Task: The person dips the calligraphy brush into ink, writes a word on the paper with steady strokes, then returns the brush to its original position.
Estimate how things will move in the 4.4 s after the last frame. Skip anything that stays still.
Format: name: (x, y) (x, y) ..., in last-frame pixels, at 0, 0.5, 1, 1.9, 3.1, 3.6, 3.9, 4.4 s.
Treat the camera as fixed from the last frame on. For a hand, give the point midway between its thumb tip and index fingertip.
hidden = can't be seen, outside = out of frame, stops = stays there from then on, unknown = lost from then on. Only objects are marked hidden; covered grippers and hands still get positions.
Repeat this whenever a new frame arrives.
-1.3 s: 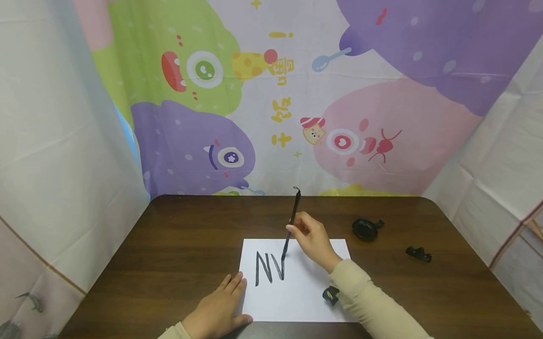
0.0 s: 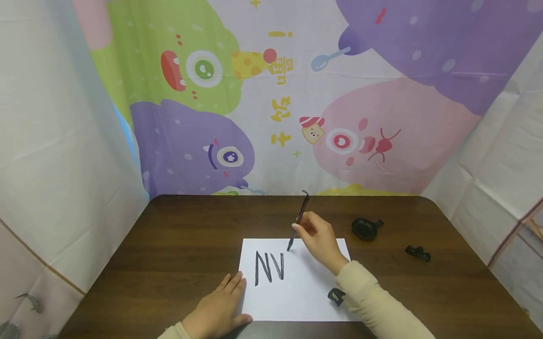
black calligraphy brush: (298, 222) (296, 226) (295, 229) (294, 232) (295, 242) (295, 246) (295, 248) (300, 238)
right hand: (292, 222) (289, 227) (287, 229) (287, 232) (288, 244) (289, 248) (288, 250) (294, 238)

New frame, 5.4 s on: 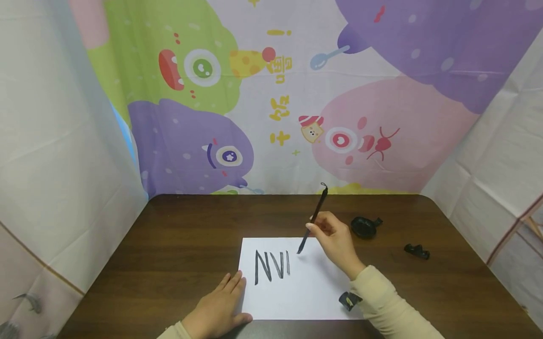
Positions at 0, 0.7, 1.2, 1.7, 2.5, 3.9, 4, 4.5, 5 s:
black calligraphy brush: (313, 220) (310, 221) (307, 222) (306, 224) (305, 227) (303, 234) (303, 235) (302, 239) (306, 236)
right hand: (304, 222) (301, 222) (300, 223) (299, 225) (298, 229) (296, 236) (297, 237) (295, 242) (299, 237)

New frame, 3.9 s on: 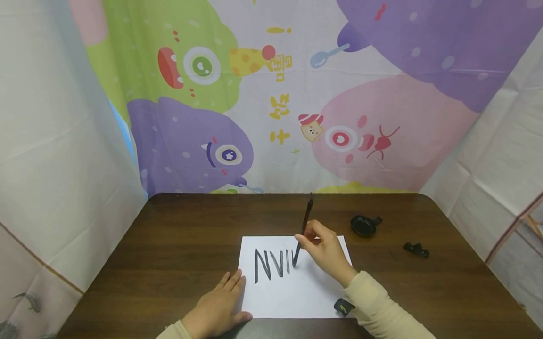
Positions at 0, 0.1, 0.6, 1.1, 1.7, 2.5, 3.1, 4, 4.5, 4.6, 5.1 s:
black calligraphy brush: (303, 233) (303, 233) (302, 238) (306, 235) (310, 218) (308, 221) (307, 223) (309, 225) (307, 229) (307, 230) (303, 234)
right hand: (296, 234) (296, 235) (295, 241) (299, 236) (302, 221) (301, 223) (300, 223) (302, 227) (300, 231) (299, 231) (296, 236)

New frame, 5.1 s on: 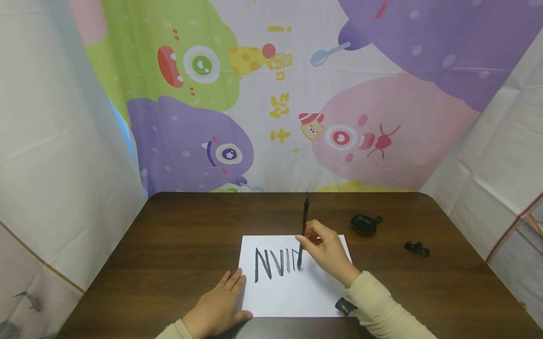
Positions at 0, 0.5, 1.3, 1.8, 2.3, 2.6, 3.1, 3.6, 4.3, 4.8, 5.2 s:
black calligraphy brush: (303, 234) (300, 236) (312, 224) (322, 218) (320, 218) (319, 219) (317, 222) (316, 224) (314, 228) (315, 231) (314, 236)
right hand: (297, 235) (292, 238) (304, 227) (313, 220) (312, 220) (310, 221) (309, 223) (307, 224) (306, 229) (306, 234) (306, 239)

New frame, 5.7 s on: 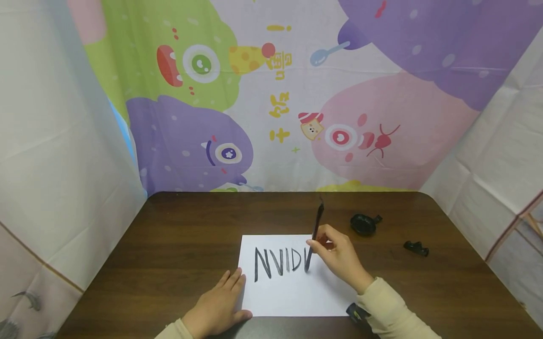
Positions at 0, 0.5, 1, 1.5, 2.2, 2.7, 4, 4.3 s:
black calligraphy brush: (314, 236) (326, 222) (330, 218) (326, 219) (321, 222) (321, 223) (323, 229) (324, 230)
right hand: (307, 239) (318, 225) (321, 221) (317, 221) (313, 222) (312, 224) (314, 230) (314, 231)

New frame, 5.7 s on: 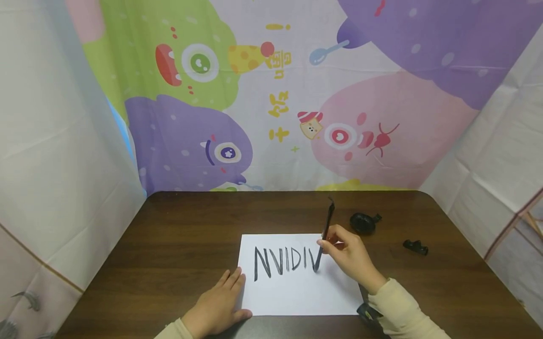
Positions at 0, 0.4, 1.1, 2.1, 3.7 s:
black calligraphy brush: (324, 237) (329, 229) (330, 218) (326, 221) (335, 231)
right hand: (316, 239) (320, 231) (320, 221) (317, 223) (325, 232)

